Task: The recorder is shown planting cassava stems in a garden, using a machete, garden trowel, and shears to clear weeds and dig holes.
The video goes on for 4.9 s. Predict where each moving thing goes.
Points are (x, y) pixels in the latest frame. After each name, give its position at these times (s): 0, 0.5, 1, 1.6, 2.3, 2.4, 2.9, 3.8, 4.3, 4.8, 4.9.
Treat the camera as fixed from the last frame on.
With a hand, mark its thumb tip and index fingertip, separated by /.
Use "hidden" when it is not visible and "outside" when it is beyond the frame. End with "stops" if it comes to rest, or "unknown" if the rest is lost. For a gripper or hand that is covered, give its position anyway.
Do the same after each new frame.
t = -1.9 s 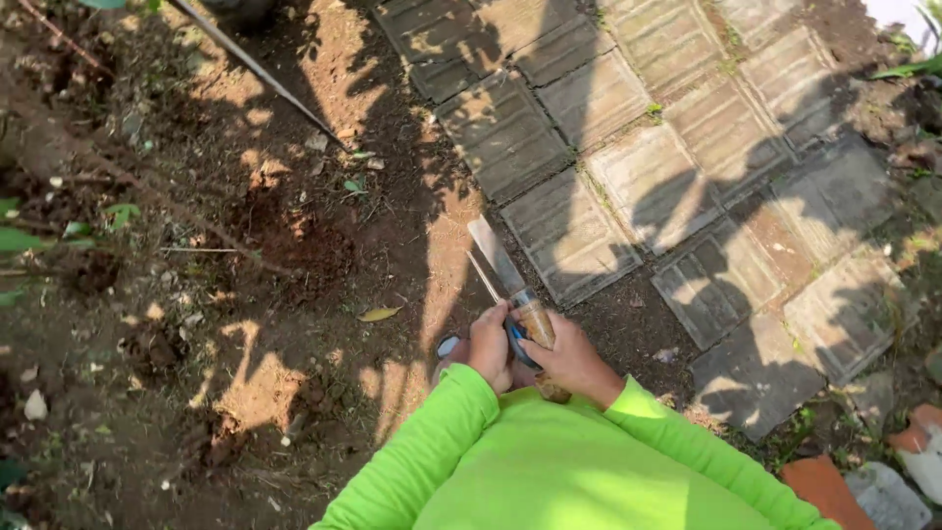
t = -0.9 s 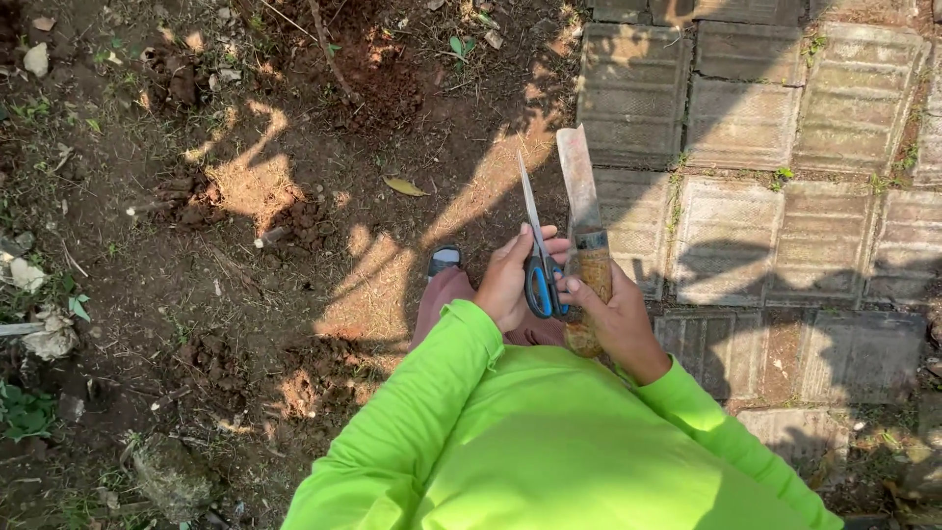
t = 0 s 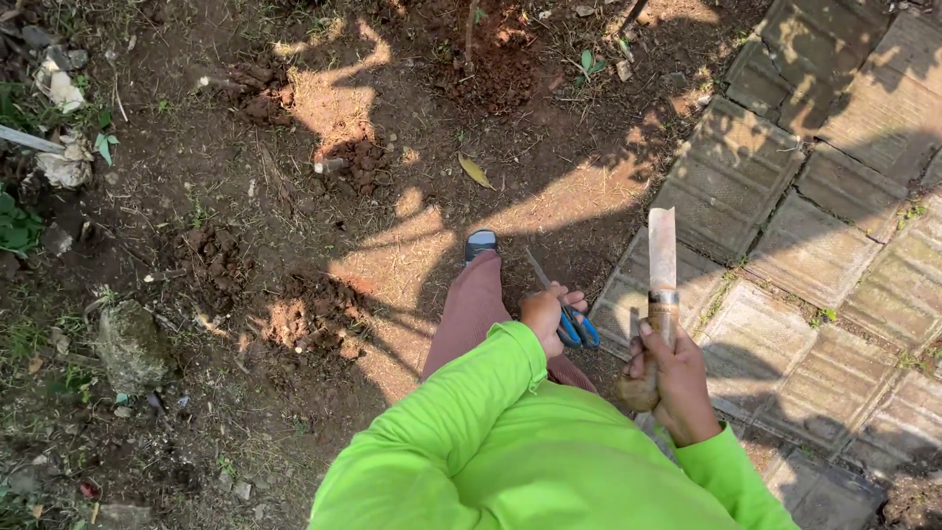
machete with wooden handle: (662, 305) (581, 213) (489, 166) (446, 156) (494, 126) (495, 126) (486, 196) (799, 198) (900, 33) outside outside
blue-handled scissors: (562, 306) (509, 231) (435, 209) (429, 223) (486, 193) (478, 198) (476, 222) (736, 214) (887, 51) outside outside
left hand: (554, 284)/(564, 286) (494, 212)/(517, 215) (411, 195)/(434, 189) (406, 218)/(424, 202) (463, 175)/(485, 176) (460, 177)/(480, 182) (489, 168)/(501, 200) (774, 188)/(771, 208) (928, 16)/(935, 40) outside outside
right hand: (644, 329)/(642, 326) (589, 217)/(574, 228) (495, 167)/(491, 177) (446, 154)/(452, 164) (498, 142)/(504, 150) (497, 143)/(501, 145) (475, 218)/(489, 174) (885, 221)/(887, 211) outside outside outside

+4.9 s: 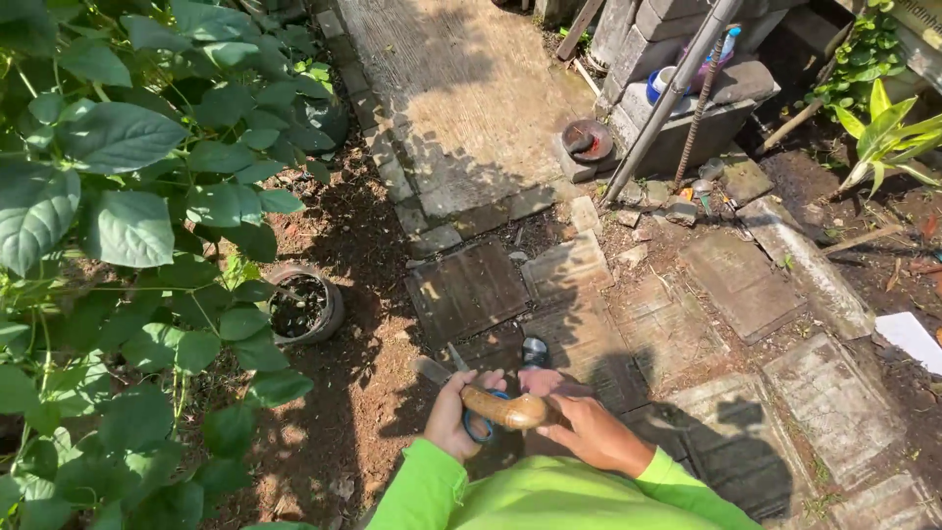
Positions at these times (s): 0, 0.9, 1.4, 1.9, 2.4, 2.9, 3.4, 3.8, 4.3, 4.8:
machete with wooden handle: (473, 396) (409, 157) (417, 57) outside outside outside outside outside outside outside
blue-handled scissors: (475, 411) (414, 164) (421, 63) outside outside outside outside outside outside outside
left hand: (469, 372)/(488, 372) (409, 141)/(423, 141) (415, 41)/(429, 44) outside outside outside outside outside outside outside
right hand: (541, 428)/(539, 398) (464, 103)/(474, 104) (452, 27)/(457, 30) outside outside outside outside outside outside outside

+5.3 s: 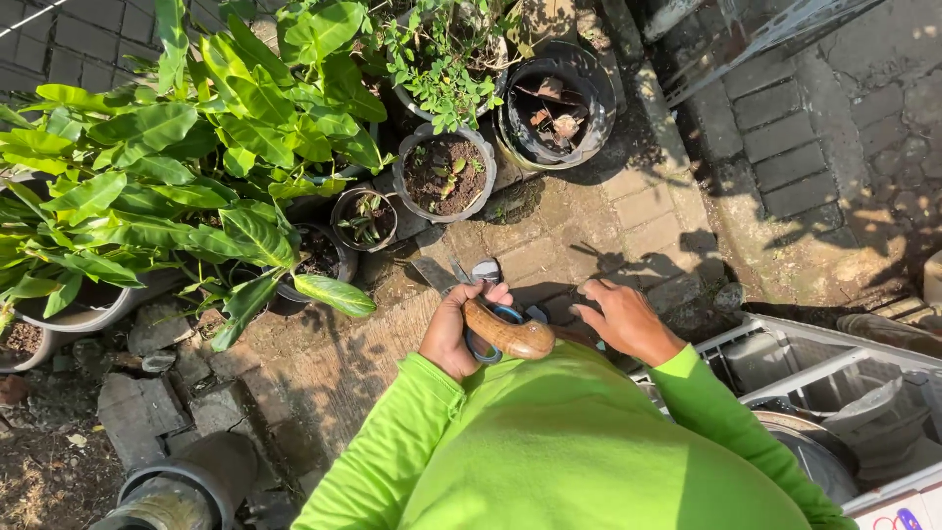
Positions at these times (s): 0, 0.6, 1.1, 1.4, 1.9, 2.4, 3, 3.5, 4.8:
machete with wooden handle: (478, 317) (449, 352) (503, 385) (498, 376) (488, 312) (583, 265) (776, 174) outside outside
blue-handled scissors: (481, 314) (443, 348) (500, 380) (500, 371) (494, 317) (590, 265) (777, 171) outside outside
left hand: (477, 287)/(489, 286) (431, 329)/(442, 324) (485, 366)/(498, 356) (489, 351)/(505, 342) (497, 286)/(516, 287) (602, 245)/(614, 256) (795, 152)/(803, 170) outside outside
right hand: (576, 311)/(583, 293) (505, 315)/(505, 292) (556, 355)/(552, 331) (571, 350)/(579, 325) (578, 327)/(582, 307) (637, 318)/(649, 310) outside outside outside

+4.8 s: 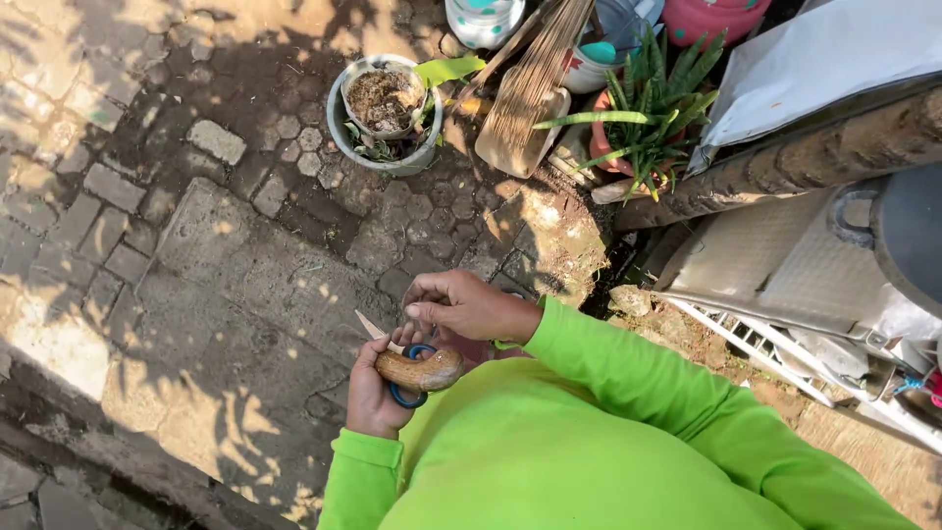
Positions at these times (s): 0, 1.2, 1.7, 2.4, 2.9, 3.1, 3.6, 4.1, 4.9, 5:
machete with wooden handle: (395, 367) (456, 254) (424, 198) (521, 170) (516, 174) (519, 173) (500, 148) (429, 88) (552, 289) (562, 333)
blue-handled scissors: (397, 356) (457, 245) (430, 193) (520, 165) (521, 171) (523, 171) (505, 142) (437, 73) (571, 291) (577, 338)
rusty garden trowel: hidden hidden hidden hidden hidden hidden (645, 11) (609, 45) (622, 369) (623, 428)
left hand: (385, 340)/(402, 330) (445, 226)/(458, 224) (421, 178)/(433, 178) (514, 157)/(522, 161) (512, 159)/(517, 171) (517, 159)/(521, 171) (499, 130)/(507, 140) (446, 68)/(454, 79) (580, 299)/(582, 306) (586, 343)/(586, 348)
right hand: (411, 313)/(409, 315) (532, 132)/(531, 144) (585, 50)/(583, 61) (607, 66)/(609, 66) (603, 77)/(605, 79) (600, 68)/(599, 74) (657, 16)/(659, 23) (608, 88)/(604, 94) (607, 388)/(592, 385) (607, 439)/(601, 430)

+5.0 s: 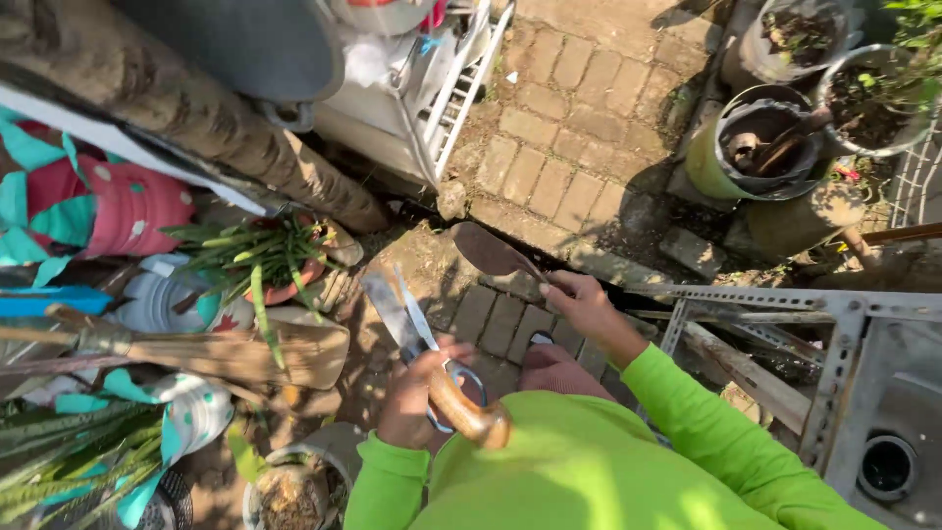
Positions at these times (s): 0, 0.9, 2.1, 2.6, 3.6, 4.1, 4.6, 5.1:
machete with wooden handle: (434, 375) (602, 117) outside outside outside outside outside outside
blue-handled scissors: (437, 358) (610, 105) outside outside outside outside outside outside
rusty garden trowel: (530, 269) (737, 168) outside outside outside outside outside outside
left hand: (438, 353)/(450, 340) (618, 88)/(625, 100) outside outside outside outside outside outside
right hand: (541, 287)/(538, 287) (739, 179)/(731, 183) outside outside outside outside outside outside

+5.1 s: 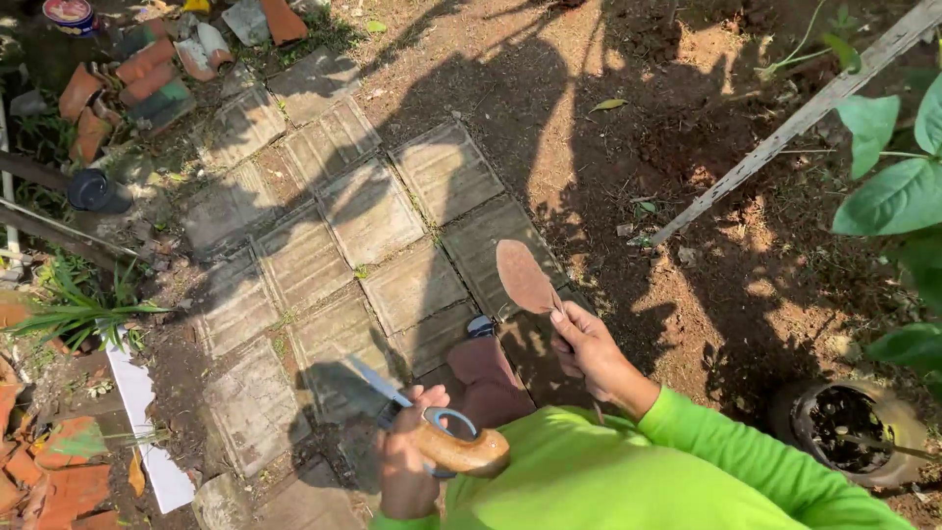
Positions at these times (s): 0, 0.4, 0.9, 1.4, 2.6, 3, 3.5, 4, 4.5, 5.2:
machete with wooden handle: (412, 430) (406, 175) (383, 2) outside outside outside (676, 30) (676, 19) (674, 22) (669, 35)
blue-handled scissors: (412, 408) (412, 161) (393, 3) outside outside outside (677, 38) (676, 29) (674, 30) (667, 44)
rusty garden trowel: (551, 305) (544, 141) outside outside (672, 22) (621, 93) (635, 134) (643, 160) (646, 166) (641, 177)
left hand: (420, 408)/(420, 385) (414, 154)/(423, 154) outside/(408, 6) outside outside outside (680, 37)/(676, 48) (679, 23)/(675, 37) (672, 28)/(670, 40) (667, 42)/(664, 53)
right hand: (556, 312)/(553, 325) (542, 148)/(535, 159) outside outside (665, 16)/(660, 13) (614, 86)/(606, 83) (633, 129)/(632, 132) (633, 150)/(635, 158) (636, 158)/(638, 156) (633, 163)/(633, 167)

